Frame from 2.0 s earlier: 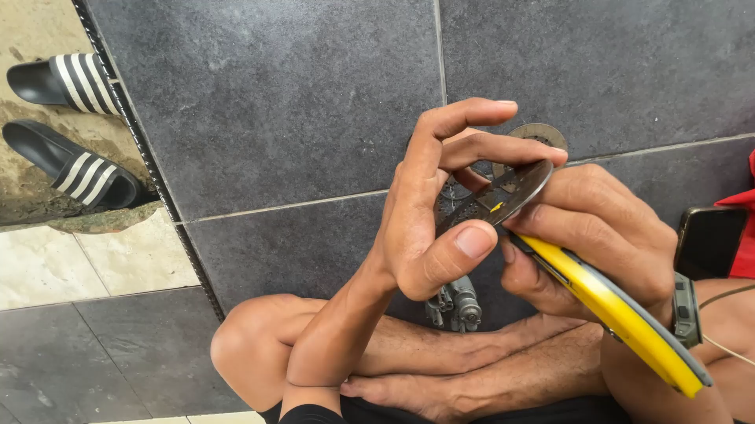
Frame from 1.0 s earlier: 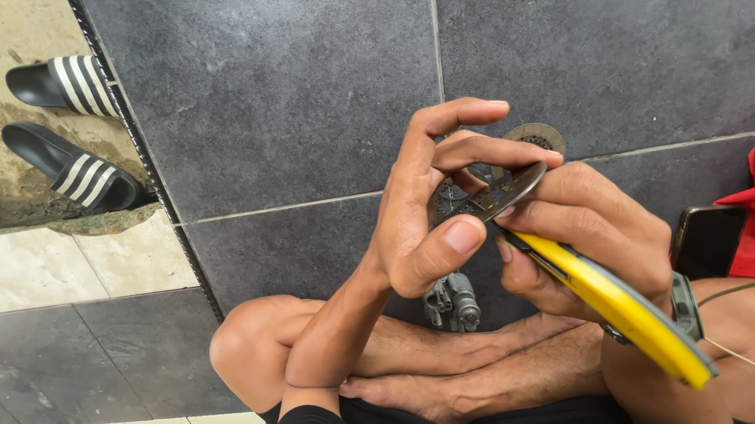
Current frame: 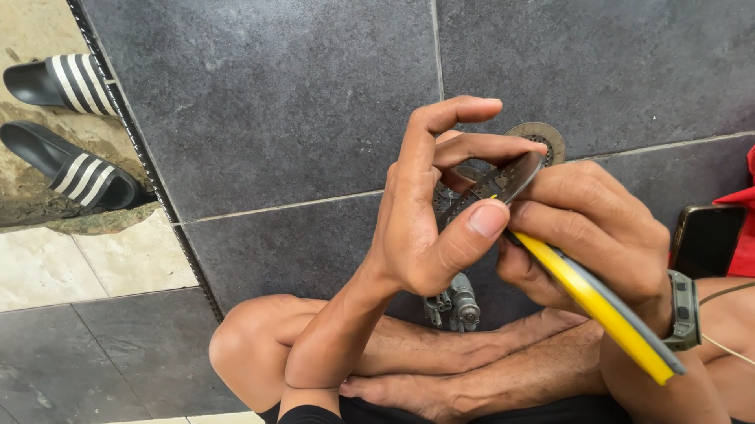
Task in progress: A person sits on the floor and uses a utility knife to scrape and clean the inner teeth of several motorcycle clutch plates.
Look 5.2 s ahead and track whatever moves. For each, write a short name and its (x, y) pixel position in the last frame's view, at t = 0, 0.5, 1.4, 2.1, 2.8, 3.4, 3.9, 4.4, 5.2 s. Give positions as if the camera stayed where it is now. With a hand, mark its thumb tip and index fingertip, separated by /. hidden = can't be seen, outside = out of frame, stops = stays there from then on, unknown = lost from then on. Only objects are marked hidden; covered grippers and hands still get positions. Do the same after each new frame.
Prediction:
yellow and grey utility knife: (592, 297) (596, 290) (612, 268) (611, 280) (638, 273) (614, 274) (641, 267) (618, 274) (639, 260)
left hand: (496, 215)/(489, 106) (503, 211)/(486, 103) (482, 212)/(477, 101) (498, 219)/(482, 104) (487, 219)/(478, 105) (493, 217)/(476, 103) (472, 222)/(472, 103) (482, 221)/(476, 108) (493, 219)/(473, 98)
right hand: (489, 244)/(502, 219) (493, 236)/(501, 212) (498, 232)/(515, 193) (492, 246)/(510, 205) (513, 241)/(535, 206) (495, 242)/(513, 202) (524, 242)/(544, 201) (500, 236)/(519, 203) (526, 244)/(538, 205)

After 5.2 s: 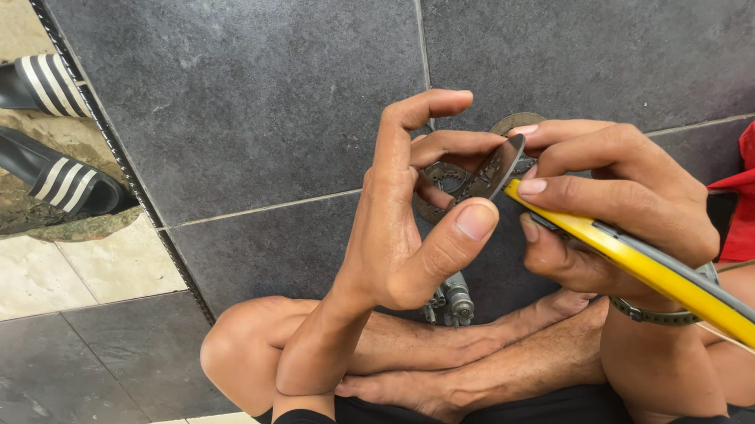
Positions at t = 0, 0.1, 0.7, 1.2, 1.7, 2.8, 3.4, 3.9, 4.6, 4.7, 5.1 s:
yellow and grey utility knife: (634, 257) (627, 257) (638, 254) (628, 257) (633, 252) (596, 272) (614, 265) (630, 236) (636, 249) (638, 237) (674, 198)
dark steel clutch plate with inner teeth: (488, 179) (487, 180) (487, 179) (488, 178) (487, 178) (481, 173) (481, 173) (480, 193) (474, 191) (476, 195) (483, 185)
left hand: (479, 222)/(457, 92) (486, 224)/(457, 96) (479, 217)/(454, 99) (479, 216)/(457, 104) (479, 213)/(455, 103) (471, 203)/(455, 104) (479, 213)/(467, 95) (452, 184)/(484, 113) (424, 159)/(472, 116) (417, 151)/(476, 119) (391, 136)/(471, 138)
right hand: (517, 242)/(528, 201) (506, 246)/(516, 200) (529, 248)/(538, 202) (510, 244)/(532, 190) (523, 240)/(530, 200) (495, 248)/(508, 217) (508, 237)/(518, 212) (542, 231)/(554, 187) (554, 237)/(581, 194) (557, 220)/(575, 181) (611, 202)/(641, 136)

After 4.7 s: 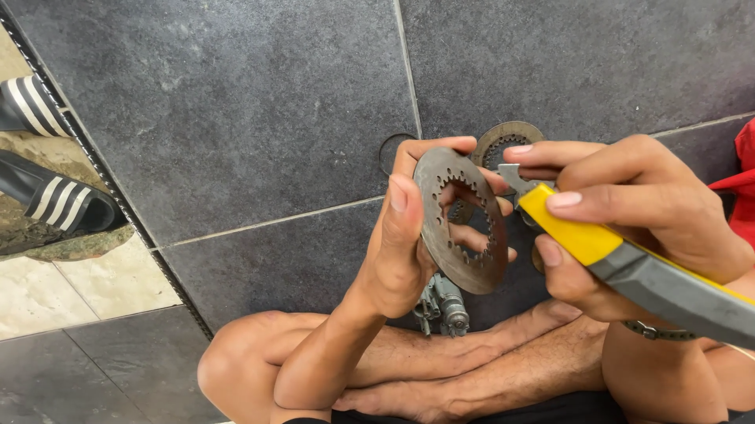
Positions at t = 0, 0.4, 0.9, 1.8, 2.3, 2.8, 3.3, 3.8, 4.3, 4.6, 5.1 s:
yellow and grey utility knife: (625, 261) (659, 225) (657, 250) (643, 242) (644, 248) (635, 251) (629, 259) (634, 256) (629, 243) (629, 243) (630, 233)
dark steel clutch plate with inner teeth: (461, 220) (469, 209) (473, 165) (459, 164) (459, 165) (464, 165) (468, 167) (480, 176) (490, 201) stops
left hand: (397, 183)/(461, 139) (374, 162)/(455, 160) (363, 153)/(443, 187) (364, 162)/(497, 151) (361, 159)/(488, 134) (366, 158)/(488, 147) (373, 152)/(467, 104) (399, 155)/(506, 134) (431, 164)/(517, 120) (435, 167)/(525, 125) (432, 160)/(524, 128)
right hand: (546, 240)/(560, 207) (597, 228)/(625, 161) (679, 302)/(631, 205) (564, 210)/(559, 185) (577, 228)/(567, 202) (543, 230)/(548, 200) (536, 233)/(542, 210) (545, 229)/(591, 194) (550, 236)/(556, 190) (543, 230)/(559, 184) (559, 229)/(570, 181)

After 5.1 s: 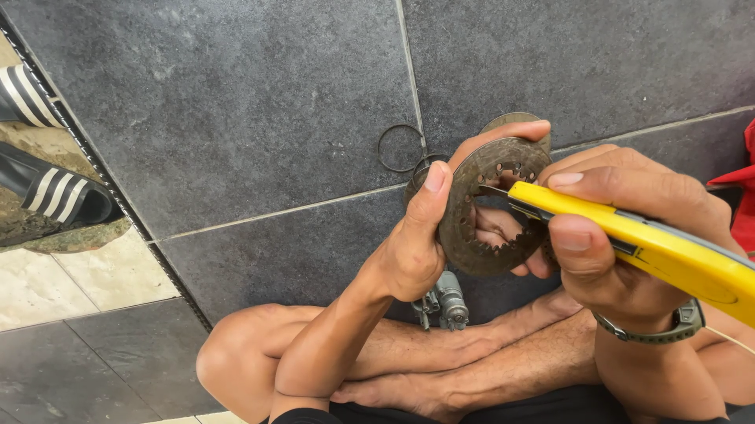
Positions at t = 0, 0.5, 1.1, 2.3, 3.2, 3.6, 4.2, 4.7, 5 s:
yellow and grey utility knife: (641, 239) (636, 250) (637, 261) (628, 255) (617, 277) (614, 288) (626, 259) (619, 279) (612, 279)
dark steel clutch plate with inner teeth: (497, 205) (496, 208) (497, 209) (482, 203) stops
left hand: (433, 159)/(531, 123) (435, 164)/(528, 124) (437, 166)/(527, 127) (404, 143)/(526, 129) (423, 148)/(530, 134) (421, 150)/(528, 131) (420, 140)/(531, 135) (418, 138)/(532, 136) (429, 138)/(537, 135)
right hand: (564, 233)/(578, 183) (556, 237)/(564, 190) (554, 257)/(569, 200) (511, 239)/(552, 195) (499, 240)/(527, 205) (500, 237)/(523, 208) (520, 243)/(538, 207) (501, 241)/(526, 210) (489, 240)/(511, 212)

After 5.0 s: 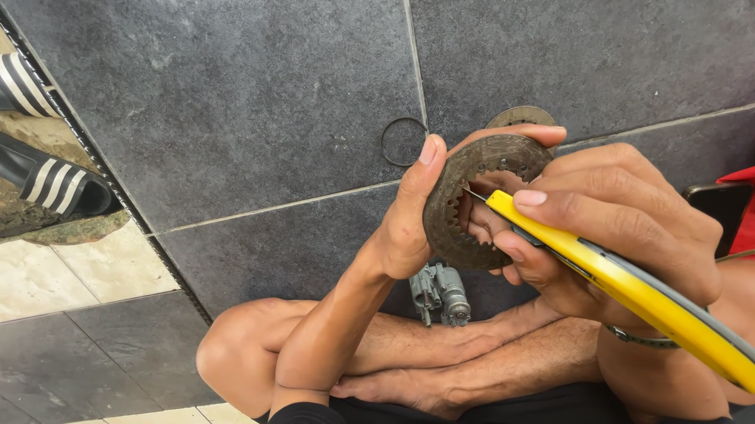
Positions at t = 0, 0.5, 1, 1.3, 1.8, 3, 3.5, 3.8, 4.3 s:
yellow and grey utility knife: (624, 280) (620, 278) (624, 265) (645, 249) (666, 217) (664, 157) (698, 165) (693, 155) (686, 162)
dark steel clutch plate with inner teeth: (488, 201) (490, 200) (491, 200) (489, 200) (486, 213) (492, 195) (544, 170) (544, 163) (537, 160)
left hand: (435, 131)/(547, 129) (436, 129)/(551, 129) (440, 133)/(549, 130) (433, 130)/(543, 127) (441, 133)/(555, 151) (393, 145)/(467, 143) (502, 190)/(528, 144) (419, 162)/(533, 137) (477, 172)/(525, 135)
right hand: (496, 238)/(519, 209) (498, 235)/(519, 204) (505, 241)/(522, 202) (549, 248)/(570, 214) (634, 233)/(648, 169) (656, 167)/(659, 110) (641, 119)/(667, 64) (629, 112)/(659, 62) (621, 114)/(647, 70)

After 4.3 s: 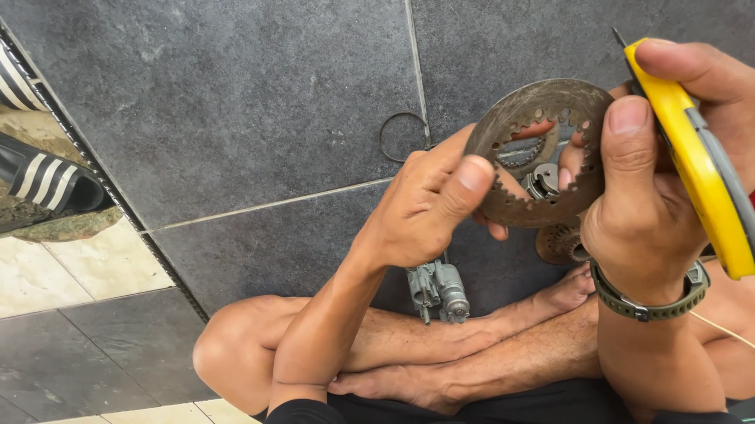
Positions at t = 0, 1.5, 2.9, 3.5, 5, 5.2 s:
yellow and grey utility knife: (696, 153) (582, 207) (456, 133) (439, 150) (449, 146) (475, 160)
dark steel clutch plate with inner teeth: (541, 153) (369, 209) (387, 151) stops
left hand: (481, 164)/(529, 128) (309, 206)/(353, 184) (379, 131)/(368, 119) (377, 138)/(366, 130) (404, 185)/(383, 115) (404, 185)/(377, 121)
right hand: (629, 105)/(657, 58) (584, 167)/(629, 141) (449, 137)/(460, 104) (430, 154)/(446, 139) (433, 151)/(449, 141) (457, 163)/(471, 150)

